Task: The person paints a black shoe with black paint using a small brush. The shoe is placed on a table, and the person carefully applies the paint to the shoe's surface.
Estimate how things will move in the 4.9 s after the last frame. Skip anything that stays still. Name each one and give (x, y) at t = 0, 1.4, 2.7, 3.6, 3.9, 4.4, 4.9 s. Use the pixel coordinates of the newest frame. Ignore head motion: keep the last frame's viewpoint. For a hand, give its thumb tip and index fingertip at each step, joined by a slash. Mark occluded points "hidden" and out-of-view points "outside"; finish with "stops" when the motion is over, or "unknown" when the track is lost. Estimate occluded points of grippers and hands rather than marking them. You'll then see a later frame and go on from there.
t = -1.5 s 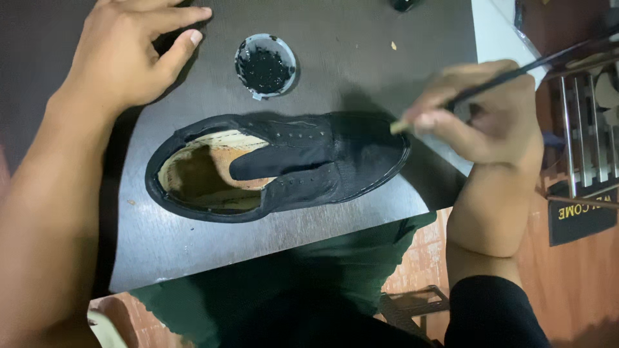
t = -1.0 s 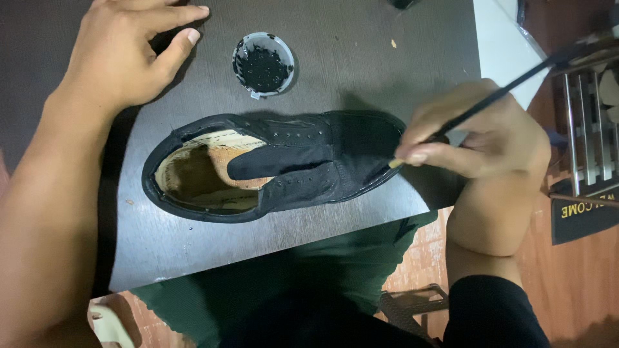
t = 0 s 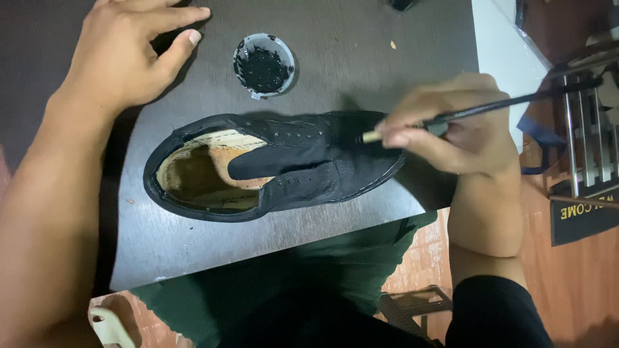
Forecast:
thin black paintbrush: (469, 112) (440, 133) (450, 147) (440, 131) (442, 155) (447, 127) (445, 141)
right hand: (395, 141)/(385, 134) (370, 167)/(360, 157) (386, 185)/(376, 176) (376, 160)/(359, 157) (377, 181)/(367, 170) (379, 155)/(371, 148) (382, 179)/(371, 174)

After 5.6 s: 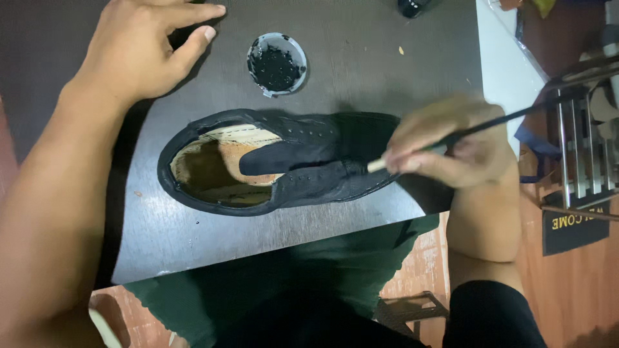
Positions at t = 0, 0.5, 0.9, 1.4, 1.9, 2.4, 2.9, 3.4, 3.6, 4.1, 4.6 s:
thin black paintbrush: (462, 134) (450, 139) (447, 132) (462, 113) (458, 133) (453, 129) (457, 112) (452, 136) (462, 123) (457, 133) (453, 125)
right hand: (406, 164)/(393, 161) (389, 173)/(375, 165) (386, 166)/(373, 160) (399, 133)/(389, 128) (396, 167)/(387, 157) (393, 165)/(379, 156) (388, 145)/(378, 136) (388, 163)/(378, 155) (405, 146)/(391, 147) (397, 165)/(386, 157) (398, 156)/(384, 151)

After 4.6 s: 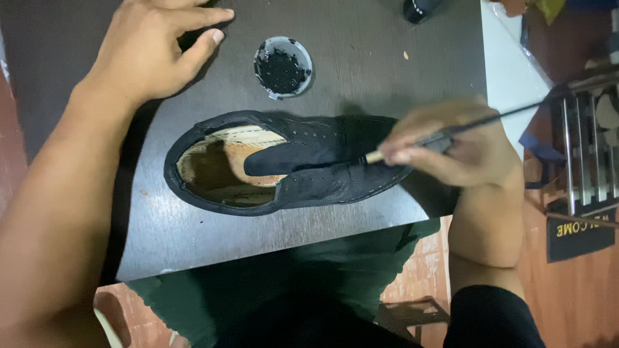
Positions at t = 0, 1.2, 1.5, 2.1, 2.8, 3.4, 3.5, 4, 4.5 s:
thin black paintbrush: (457, 130) (467, 123) (467, 116) (463, 123) (464, 138) (466, 116) (466, 123) (466, 138) (465, 134)
right hand: (402, 159)/(388, 154) (404, 154)/(393, 147) (396, 138)/(388, 131) (393, 153)/(383, 143) (399, 170)/(388, 161) (395, 140)/(387, 132) (407, 148)/(396, 144) (401, 175)/(389, 164) (399, 162)/(388, 154)

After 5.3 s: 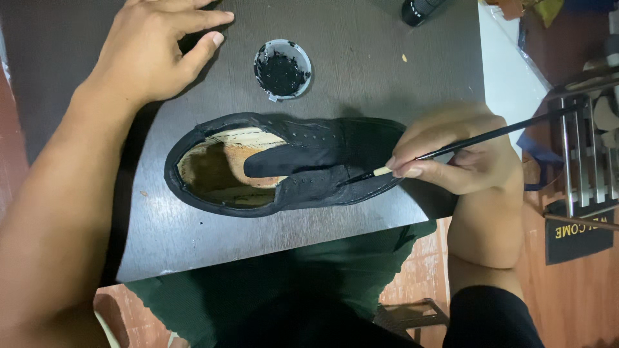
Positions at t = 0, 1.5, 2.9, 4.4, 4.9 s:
thin black paintbrush: (464, 143) (462, 128) (458, 128) (463, 138) (457, 130)
right hand: (402, 173)/(393, 166) (402, 155)/(393, 151) (393, 158)/(381, 154) (406, 165)/(395, 160) (388, 158)/(378, 154)

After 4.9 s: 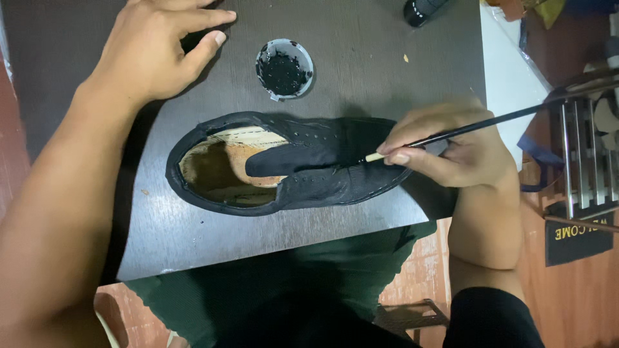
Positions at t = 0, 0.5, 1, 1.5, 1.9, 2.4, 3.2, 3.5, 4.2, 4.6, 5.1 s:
thin black paintbrush: (459, 130) (460, 120) (465, 118) (469, 139) (463, 141) (460, 138) (463, 139) (464, 125) (460, 122) (459, 136) (464, 124)
right hand: (390, 158)/(380, 153) (390, 149)/(382, 141) (397, 142)/(389, 134) (410, 171)/(402, 165) (402, 175)/(391, 167) (395, 171)/(384, 163) (402, 170)/(390, 163) (398, 148)/(390, 140) (392, 150)/(384, 142) (399, 169)/(386, 158) (398, 150)/(388, 142)

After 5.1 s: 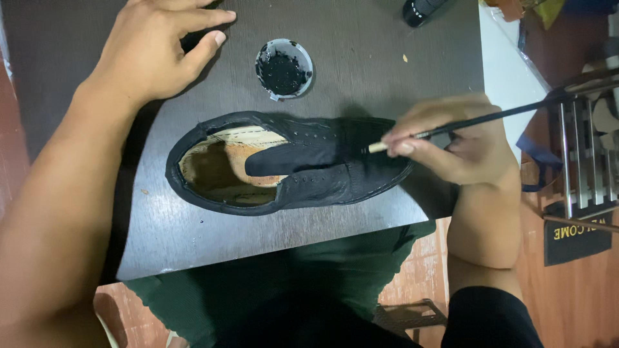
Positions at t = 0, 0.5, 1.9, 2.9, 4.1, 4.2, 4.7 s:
thin black paintbrush: (462, 124) (463, 122) (463, 134) (459, 131) (461, 139) (462, 132) (462, 121)
right hand: (397, 150)/(387, 142) (398, 145)/(390, 137) (406, 163)/(394, 155) (395, 161)/(383, 156) (399, 163)/(388, 156) (399, 158)/(387, 153) (393, 140)/(386, 135)

